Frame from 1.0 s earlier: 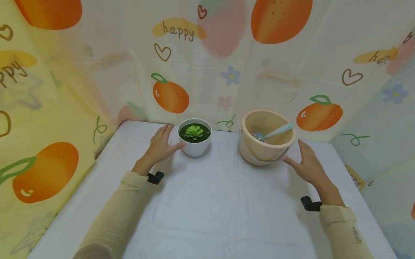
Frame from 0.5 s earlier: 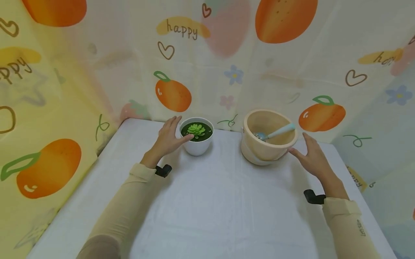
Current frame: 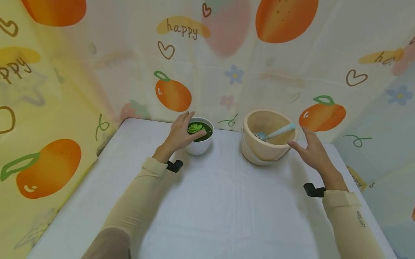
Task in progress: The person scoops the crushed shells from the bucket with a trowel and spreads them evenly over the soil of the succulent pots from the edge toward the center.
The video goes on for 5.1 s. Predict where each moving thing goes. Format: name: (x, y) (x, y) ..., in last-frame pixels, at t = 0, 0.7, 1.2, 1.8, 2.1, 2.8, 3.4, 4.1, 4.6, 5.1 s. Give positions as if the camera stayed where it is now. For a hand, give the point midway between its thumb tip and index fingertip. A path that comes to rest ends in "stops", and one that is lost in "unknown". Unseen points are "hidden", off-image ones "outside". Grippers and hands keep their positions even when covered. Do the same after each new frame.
light blue trowel: (276, 133) (276, 133) (276, 133) (276, 133) (276, 132) (275, 132) (274, 129) (270, 126) stops
left hand: (197, 122) (217, 122) (228, 121) (243, 123) (247, 126) stops
right hand: (291, 133) (291, 129) (290, 125) (287, 122) (286, 123) (287, 125) (281, 120) (272, 118) (269, 118) (274, 118)

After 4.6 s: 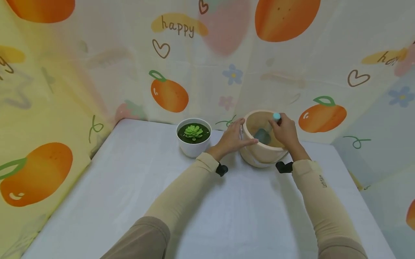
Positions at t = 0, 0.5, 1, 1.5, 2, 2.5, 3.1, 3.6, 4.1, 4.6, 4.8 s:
light blue trowel: (268, 127) (269, 128) (268, 128) (269, 129) (269, 129) (270, 129) (276, 126) (283, 123) (289, 123) stops
scoop of crushed shells: hidden hidden hidden hidden hidden hidden (255, 133) (259, 129) (265, 130) stops
right hand: (269, 120) (273, 119) (269, 119) (269, 120) (269, 119) (271, 119) (281, 115) (292, 113) (300, 112) stops

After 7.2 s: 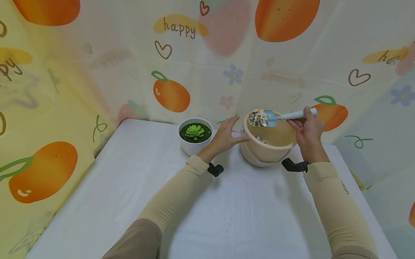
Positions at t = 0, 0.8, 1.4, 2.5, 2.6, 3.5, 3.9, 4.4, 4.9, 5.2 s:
light blue trowel: (285, 117) (271, 115) (260, 115) (237, 114) (235, 114) (219, 116) (215, 119) (211, 119) (209, 120) (208, 119)
scoop of crushed shells: (258, 118) (246, 116) (236, 118) (214, 117) (212, 118) (198, 121) (194, 125) (191, 127) stops
left hand: (240, 126) (228, 122) (214, 123) (192, 123) (190, 123) (183, 128) (183, 131) stops
right hand: (301, 106) (287, 105) (274, 106) (250, 105) (248, 105) (232, 107) (226, 108) (220, 108) (218, 108) (216, 107)

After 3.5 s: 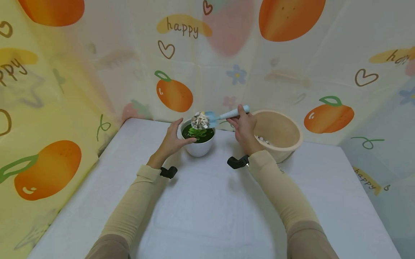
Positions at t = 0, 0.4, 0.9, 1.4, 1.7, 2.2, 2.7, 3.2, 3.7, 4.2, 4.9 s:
light blue trowel: (222, 117) (217, 119) (214, 120) (212, 120) stops
scoop of crushed shells: (200, 121) (196, 125) (193, 127) (192, 128) stops
right hand: (235, 107) (229, 108) (223, 108) (220, 108) (219, 107) (217, 106) (215, 107) stops

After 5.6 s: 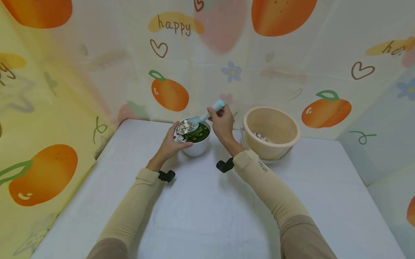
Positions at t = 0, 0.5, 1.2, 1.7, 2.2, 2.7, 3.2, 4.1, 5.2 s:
right hand: (207, 107) (204, 109) (203, 109) (206, 108) (207, 109) (203, 109) (201, 108) stops

